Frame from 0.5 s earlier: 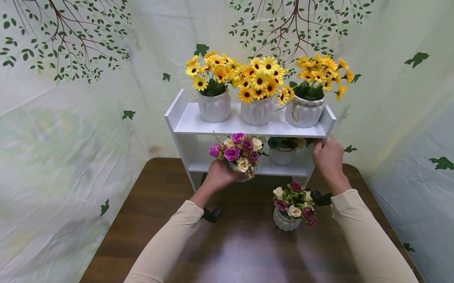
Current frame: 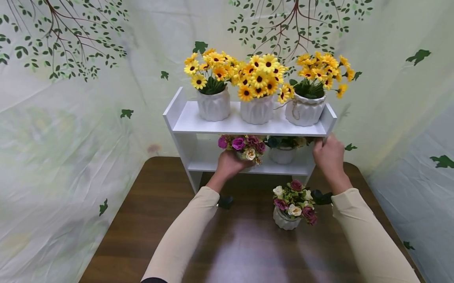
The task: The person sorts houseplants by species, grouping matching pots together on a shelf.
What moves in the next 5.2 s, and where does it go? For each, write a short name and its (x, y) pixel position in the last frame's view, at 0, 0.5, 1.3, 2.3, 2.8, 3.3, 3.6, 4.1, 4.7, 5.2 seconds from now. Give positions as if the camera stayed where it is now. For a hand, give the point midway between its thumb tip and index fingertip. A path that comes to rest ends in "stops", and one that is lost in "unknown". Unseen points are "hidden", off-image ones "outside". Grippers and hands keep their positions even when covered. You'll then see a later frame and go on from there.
white pot of mauve and cream roses: (292, 206) (292, 206) (292, 206) (291, 205) (293, 205) (293, 204) (292, 204) (262, 207) (223, 196) (196, 151)
left hand: (241, 155) (242, 150) (241, 145) (273, 210) (286, 209) (285, 208) (283, 209) (254, 213) (214, 204) (193, 160)

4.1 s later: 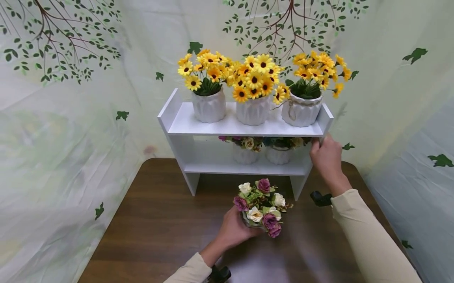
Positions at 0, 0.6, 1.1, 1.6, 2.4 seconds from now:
white pot of mauve and cream roses: (259, 209) (219, 199) (191, 153) (203, 152) hidden
left hand: (252, 215) (211, 206) (189, 162) (201, 154) unknown

